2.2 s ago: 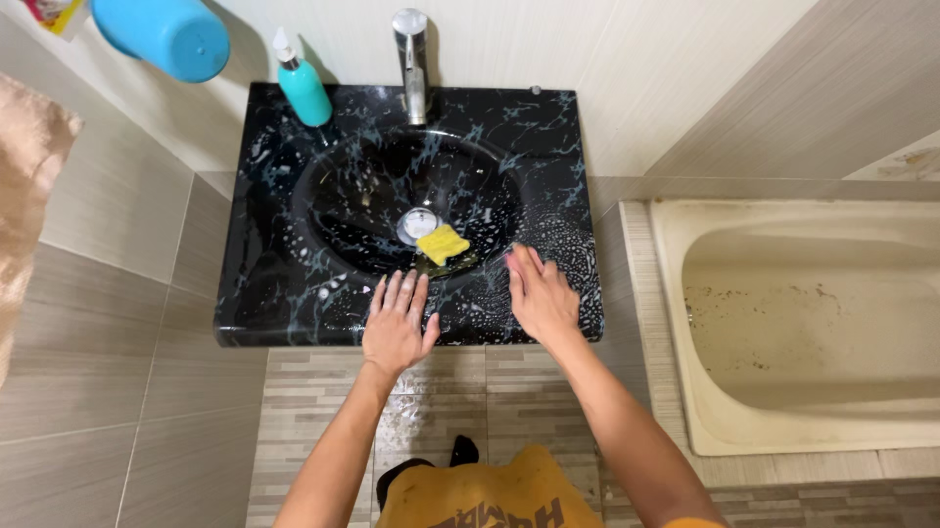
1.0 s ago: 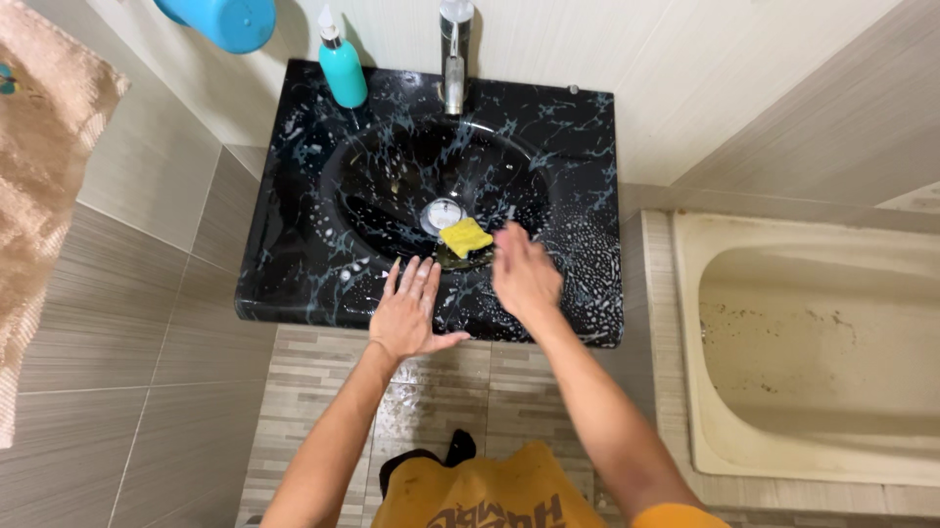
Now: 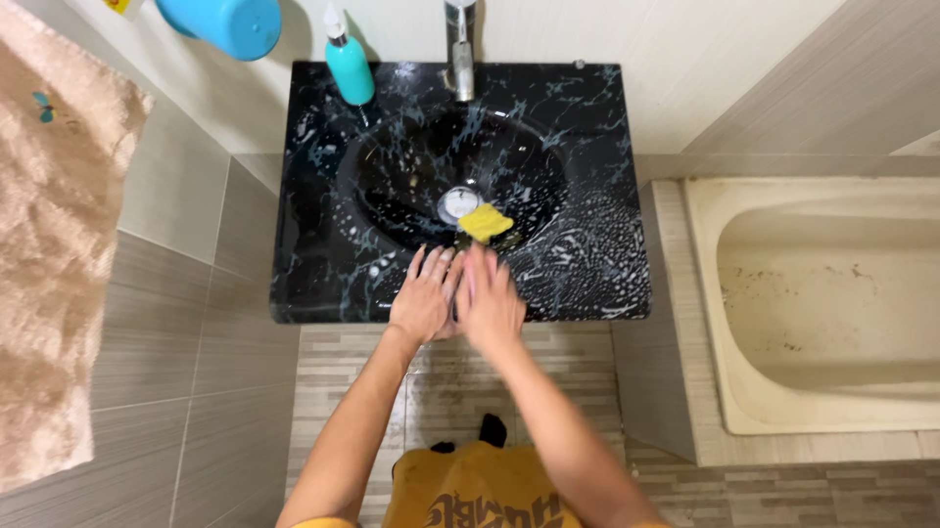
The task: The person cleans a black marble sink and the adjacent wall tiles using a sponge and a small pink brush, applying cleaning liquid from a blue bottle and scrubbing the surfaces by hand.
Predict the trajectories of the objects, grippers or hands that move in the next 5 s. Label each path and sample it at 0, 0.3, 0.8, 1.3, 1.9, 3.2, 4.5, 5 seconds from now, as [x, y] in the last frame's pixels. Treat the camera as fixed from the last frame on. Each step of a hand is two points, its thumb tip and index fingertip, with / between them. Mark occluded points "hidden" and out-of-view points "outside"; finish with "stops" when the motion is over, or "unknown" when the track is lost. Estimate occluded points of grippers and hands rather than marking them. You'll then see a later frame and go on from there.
small pink scrub brush: [470, 279] [448, 286] [444, 306] [450, 301] [452, 289] [500, 262] [517, 328] [464, 326]
left hand: [464, 323]/[456, 257] [441, 311]/[446, 255] [437, 311]/[441, 249] [436, 305]/[442, 248] [446, 327]/[438, 252] [454, 331]/[436, 253] [436, 337]/[434, 260] [456, 305]/[443, 263]
right hand: [461, 283]/[476, 244] [441, 307]/[452, 269] [439, 323]/[450, 300] [448, 305]/[462, 296] [447, 290]/[462, 255] [494, 256]/[524, 233] [536, 332]/[553, 325] [463, 333]/[486, 318]

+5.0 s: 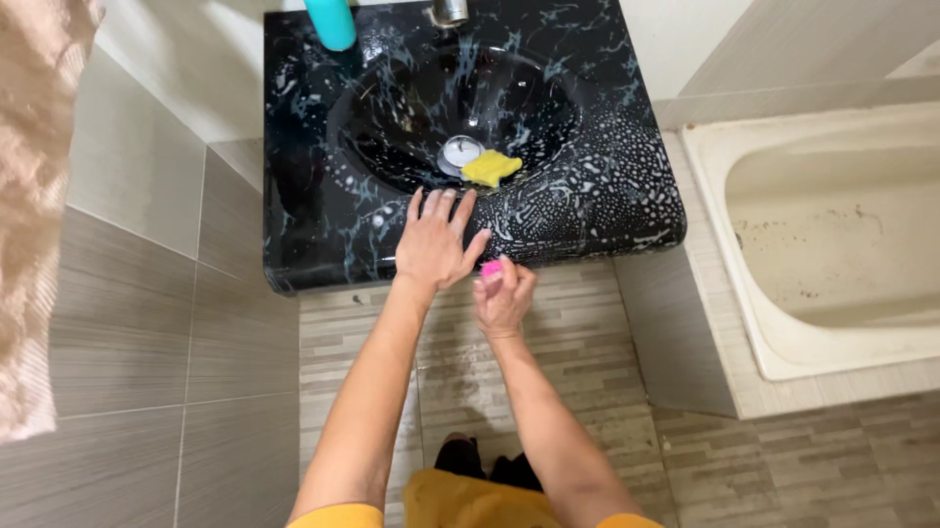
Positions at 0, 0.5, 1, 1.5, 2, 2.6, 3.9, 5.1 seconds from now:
small pink scrub brush: [492, 271] [556, 261] [533, 254] [517, 259] [484, 286] [497, 287] [570, 277] [614, 289]
left hand: [487, 232]/[468, 189] [446, 251]/[440, 218] [454, 254]/[447, 225] [455, 257]/[449, 224] [470, 254]/[459, 221] [483, 256]/[475, 221] [506, 281]/[476, 206] [507, 272]/[476, 200]
right hand: [492, 280]/[517, 258] [552, 262]/[578, 247] [516, 271]/[540, 251] [497, 276]/[528, 260] [469, 298]/[479, 289] [484, 299]/[500, 280] [620, 276]/[588, 251] [647, 273]/[610, 271]

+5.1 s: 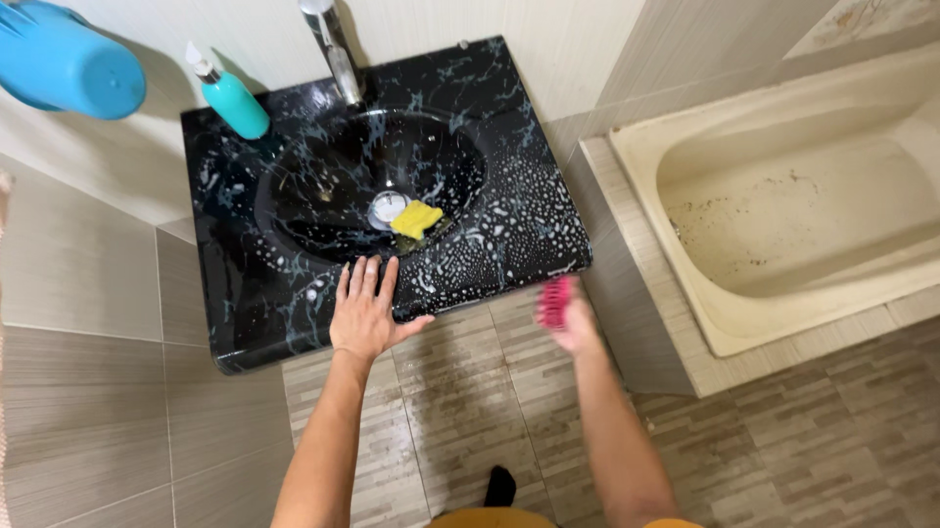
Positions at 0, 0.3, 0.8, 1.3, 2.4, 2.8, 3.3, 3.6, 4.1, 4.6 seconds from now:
small pink scrub brush: [555, 302] [573, 295] [562, 298] [543, 293] [519, 300] [530, 290] [492, 282] [572, 257] [474, 272] [496, 279]
left hand: [432, 318]/[390, 257] [430, 320]/[390, 258] [426, 320]/[385, 259] [429, 323]/[387, 263] [422, 327]/[387, 260] [423, 324]/[387, 257] [427, 323]/[392, 254] [429, 321]/[394, 253] [428, 325]/[394, 252] [482, 320]/[447, 244]
right hand: [582, 281]/[548, 286] [584, 280]/[557, 283] [580, 283]/[553, 285] [560, 282]/[546, 270] [536, 288]/[542, 282] [558, 279]/[576, 283] [505, 283]/[524, 267] [565, 258]/[595, 247] [467, 272]/[483, 264] [490, 289]/[510, 254]

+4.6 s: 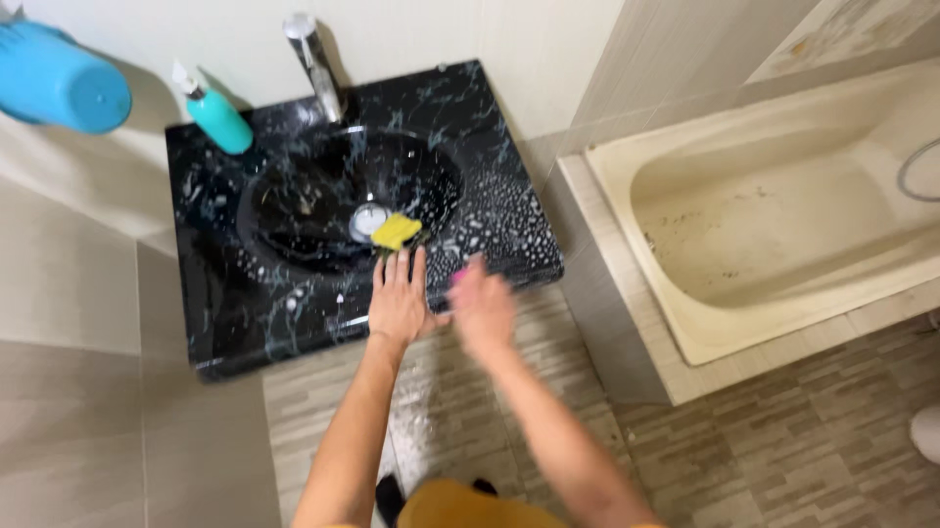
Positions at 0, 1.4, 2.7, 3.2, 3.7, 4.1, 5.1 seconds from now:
small pink scrub brush: [463, 280] [551, 272] [541, 200] [542, 190] [536, 182] [565, 237] [537, 204]
left hand: [449, 319]/[415, 247] [569, 263]/[539, 198] [553, 229]/[539, 198] [560, 228]/[544, 197] [564, 230]/[551, 197] [555, 225]/[546, 194] [542, 192]/[527, 164]
right hand: [456, 289]/[476, 256] [553, 242]/[540, 249] [543, 179]/[544, 184] [550, 179]/[540, 167] [538, 170]/[533, 155] [564, 246]/[573, 218] [542, 199]/[540, 179]

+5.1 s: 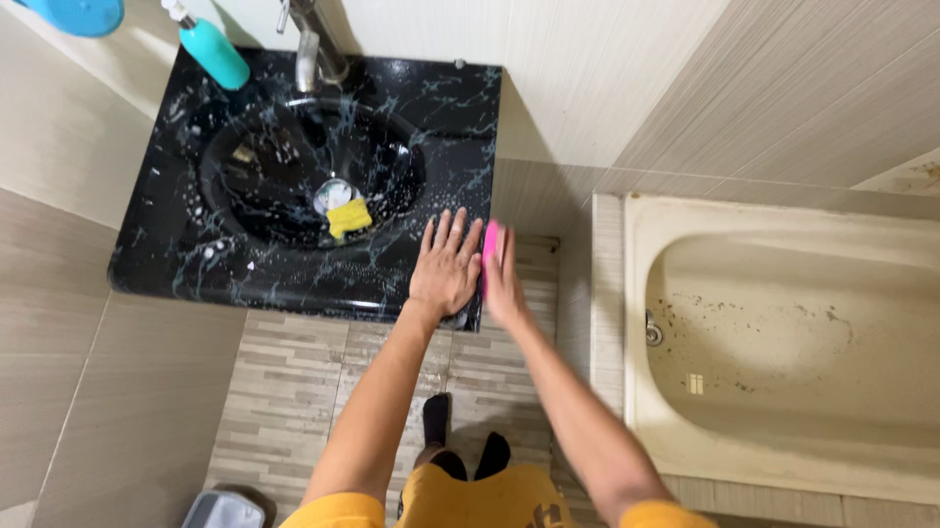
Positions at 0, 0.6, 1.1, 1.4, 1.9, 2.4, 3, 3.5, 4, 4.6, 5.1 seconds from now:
small pink scrub brush: [491, 257] [489, 256] [496, 208] [505, 100] [505, 105] [503, 76] [511, 83] [516, 68] [519, 61] [512, 106] [511, 105]
left hand: [478, 256]/[477, 219] [477, 221]/[478, 185] [483, 162]/[484, 127] [488, 147]/[490, 111] [489, 127]/[490, 91] [488, 115]/[491, 79] [490, 116]/[492, 79] stops
right hand: [493, 255]/[509, 230] [489, 254]/[508, 227] [497, 208]/[515, 186] [504, 103]/[523, 91] [504, 105]/[524, 90] [510, 76]/[516, 61] [514, 77]/[528, 62] [512, 59]/[519, 61] [510, 57]/[528, 54] [510, 101]/[511, 91] [507, 102]/[515, 95]

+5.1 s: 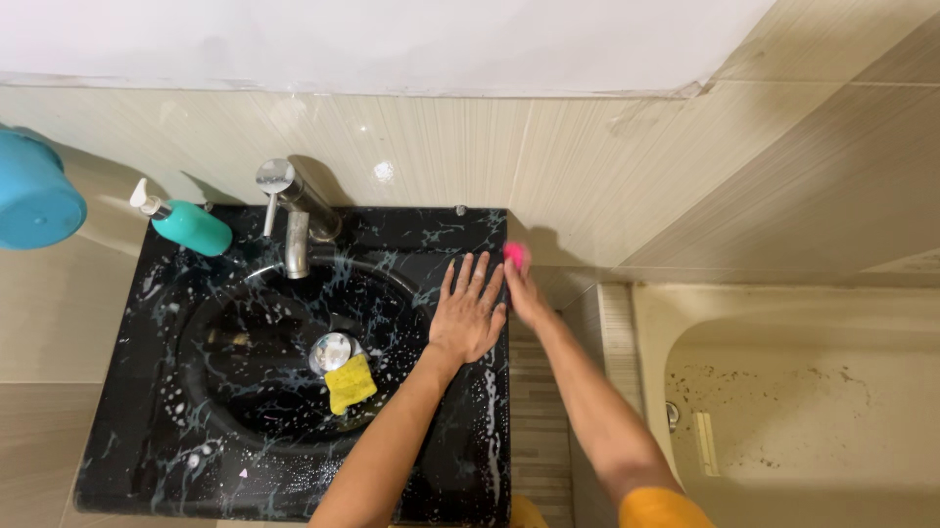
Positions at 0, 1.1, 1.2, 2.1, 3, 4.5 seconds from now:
small pink scrub brush: [515, 258] [516, 255] [517, 278] [485, 482] [394, 436] [315, 513]
left hand: [502, 306]/[498, 262] [497, 332]/[488, 283] [496, 345]/[487, 297] [374, 484]/[337, 440] [293, 504]/[278, 462] [220, 513]/[221, 466]
right hand: [512, 260]/[518, 242] [505, 242]/[506, 240] [507, 264]/[513, 252] [477, 501]/[498, 459] [388, 449]/[415, 408] [299, 522]/[317, 497]

